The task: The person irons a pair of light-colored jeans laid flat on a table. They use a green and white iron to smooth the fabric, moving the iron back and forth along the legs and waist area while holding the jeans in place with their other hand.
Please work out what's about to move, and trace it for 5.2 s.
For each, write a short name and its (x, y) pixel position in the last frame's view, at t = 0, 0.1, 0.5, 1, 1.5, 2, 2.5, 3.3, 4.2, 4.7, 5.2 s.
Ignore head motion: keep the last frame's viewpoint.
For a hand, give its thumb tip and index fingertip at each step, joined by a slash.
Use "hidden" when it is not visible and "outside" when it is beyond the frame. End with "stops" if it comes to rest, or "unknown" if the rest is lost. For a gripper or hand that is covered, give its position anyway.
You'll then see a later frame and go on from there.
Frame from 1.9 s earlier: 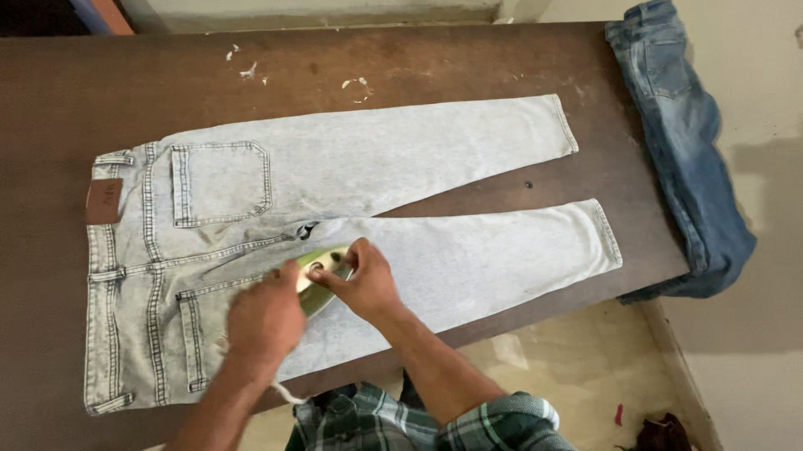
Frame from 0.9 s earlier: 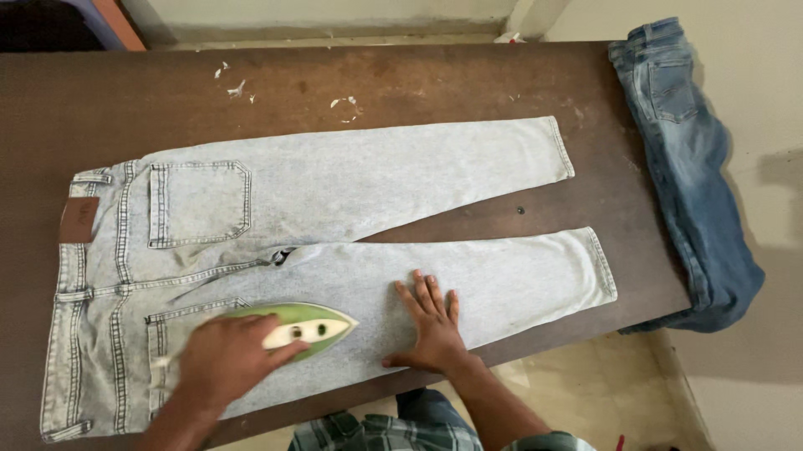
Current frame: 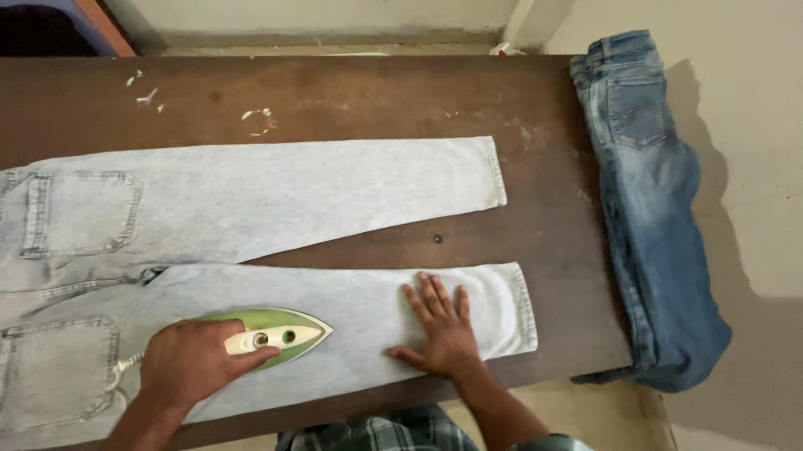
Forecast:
green and white iron: (245, 341) (259, 339) (188, 360) (184, 344) (339, 313) (355, 325) (341, 322) (269, 338) (364, 326) (299, 318) (377, 339)
left hand: (274, 353)/(238, 350) (286, 353)/(251, 349) (185, 384)/(188, 362) (192, 371)/(182, 348) (370, 329)/(336, 319) (387, 344)/(347, 334) (372, 334)/(332, 335) (297, 352)/(254, 351) (391, 340)/(351, 339) (327, 327)/(287, 327) (413, 359)/(370, 352)
right hand: (389, 352)/(410, 284) (389, 353)/(410, 285) (387, 354)/(408, 288) (386, 346)/(406, 280) (424, 356)/(441, 287) (447, 353)/(463, 279) (451, 354)/(468, 277) (449, 350)/(468, 275) stops

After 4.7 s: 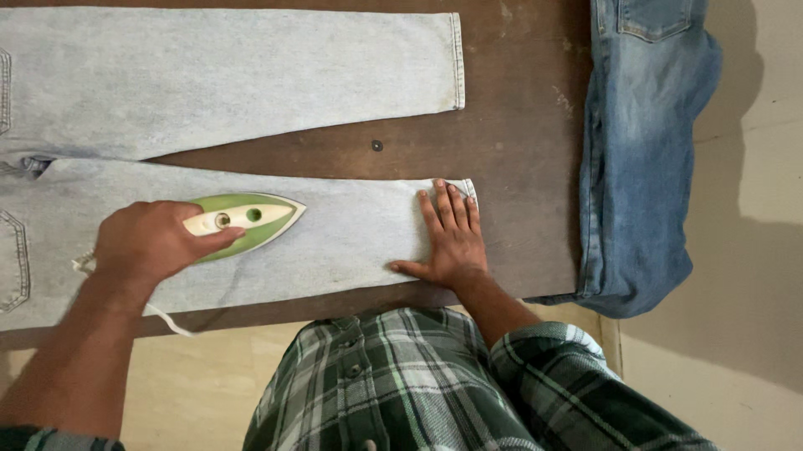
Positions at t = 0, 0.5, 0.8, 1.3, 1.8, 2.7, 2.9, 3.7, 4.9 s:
green and white iron: (215, 227) (301, 257) (212, 243) (243, 242) (311, 253) (257, 243) (264, 239) (236, 253) (267, 222)
left hand: (243, 240)/(205, 234) (336, 283)/(295, 268) (235, 268)/(197, 249) (273, 264)/(235, 246) (341, 277)/(304, 267) (282, 253)/(243, 261) (291, 251)/(251, 259) (259, 273)/(218, 270) (238, 200)/(258, 210)

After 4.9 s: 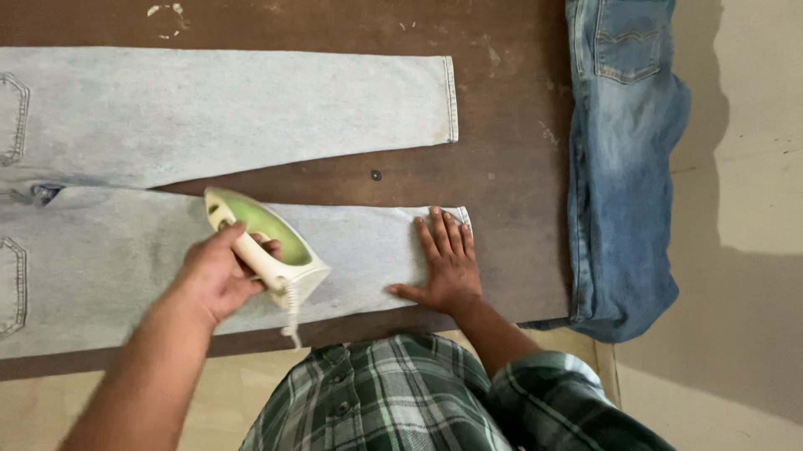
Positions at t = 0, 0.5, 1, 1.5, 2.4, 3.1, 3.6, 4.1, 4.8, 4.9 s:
green and white iron: (266, 244) (319, 257) (336, 251) (368, 242) (358, 256) (342, 247) (370, 241) (351, 242) (323, 241) (313, 240)
left hand: (239, 223)/(258, 233) (320, 263)/(345, 251) (265, 307)/(206, 245) (278, 314)/(209, 238) (275, 316)/(210, 246) (281, 313)/(207, 244) (285, 311)/(207, 244) (283, 311)/(209, 241) (276, 313)/(203, 239) (277, 315)/(206, 239)
right hand: (393, 290)/(422, 221) (269, 269)/(289, 248) (322, 270)/(294, 248) (345, 277)/(324, 247) (337, 283)/(315, 253) (317, 271)/(293, 247) (349, 268)/(328, 235) (328, 264)/(304, 237) (299, 259)/(278, 236) (289, 260)/(262, 239)

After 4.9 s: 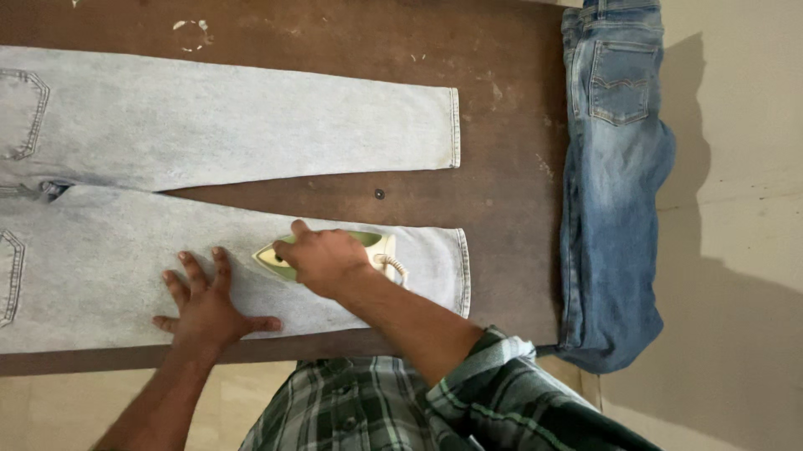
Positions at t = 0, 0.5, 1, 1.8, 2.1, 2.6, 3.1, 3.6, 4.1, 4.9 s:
green and white iron: (326, 256) (366, 277) (355, 285) (159, 269) (114, 266) (133, 279) (138, 280) (23, 247) (5, 256) outside
left hand: (283, 329)/(217, 250) (280, 332)/(213, 255) (280, 335)/(212, 258) (116, 326)/(33, 274) (103, 327)/(14, 270) (108, 335)/(20, 272) (105, 329)/(13, 273) (43, 326)/(1, 277) (16, 330)/outside (10, 332)/outside
right hand: (302, 274)/(277, 253) (359, 287)/(326, 264) (327, 310)/(311, 277) (108, 291)/(97, 260) (57, 287)/(48, 253) (88, 303)/(75, 269) (91, 307)/(83, 270) outside outside outside

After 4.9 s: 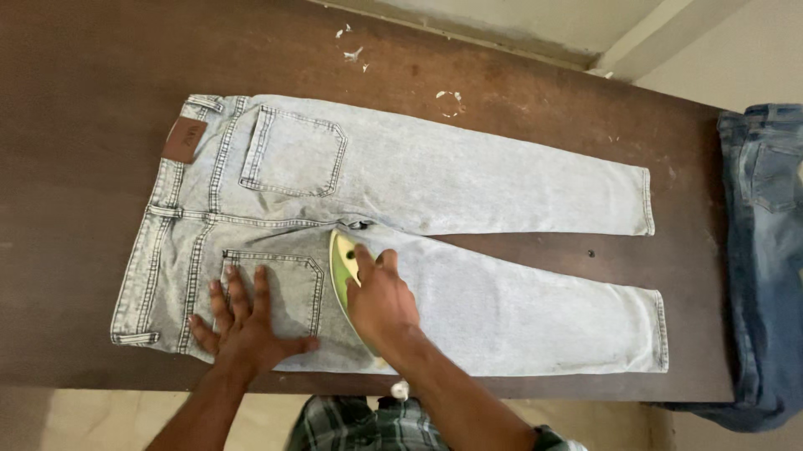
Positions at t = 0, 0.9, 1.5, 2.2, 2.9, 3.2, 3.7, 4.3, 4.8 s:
green and white iron: (364, 291) (317, 290) (284, 292) (265, 284) (275, 278) (276, 303) (277, 269) (277, 309) (278, 323)
left hand: (317, 348)/(257, 269) (259, 373)/(225, 272) (208, 377)/(192, 274) (201, 377)/(184, 267) (197, 381)/(185, 272) (197, 378)/(184, 270) stops
right hand: (351, 285)/(360, 250) (286, 311)/(275, 277) (252, 324)/(271, 291) (232, 306)/(255, 277) (242, 298)/(265, 276) (244, 331)/(262, 298) (243, 287)/(265, 267) (247, 336)/(267, 306) (252, 348)/(266, 315)

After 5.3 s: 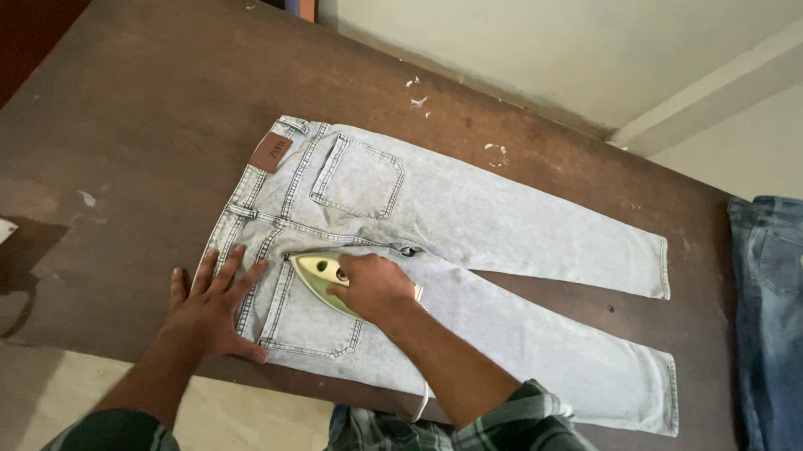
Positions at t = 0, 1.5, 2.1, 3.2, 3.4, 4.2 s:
green and white iron: (353, 283) (354, 295) (357, 305) (363, 285) (364, 308) (370, 309)
right hand: (326, 295)/(340, 276) (329, 305)/(347, 288) (329, 316)/(339, 295) (336, 294)/(353, 276) (339, 319)/(355, 301) (346, 324)/(354, 301)

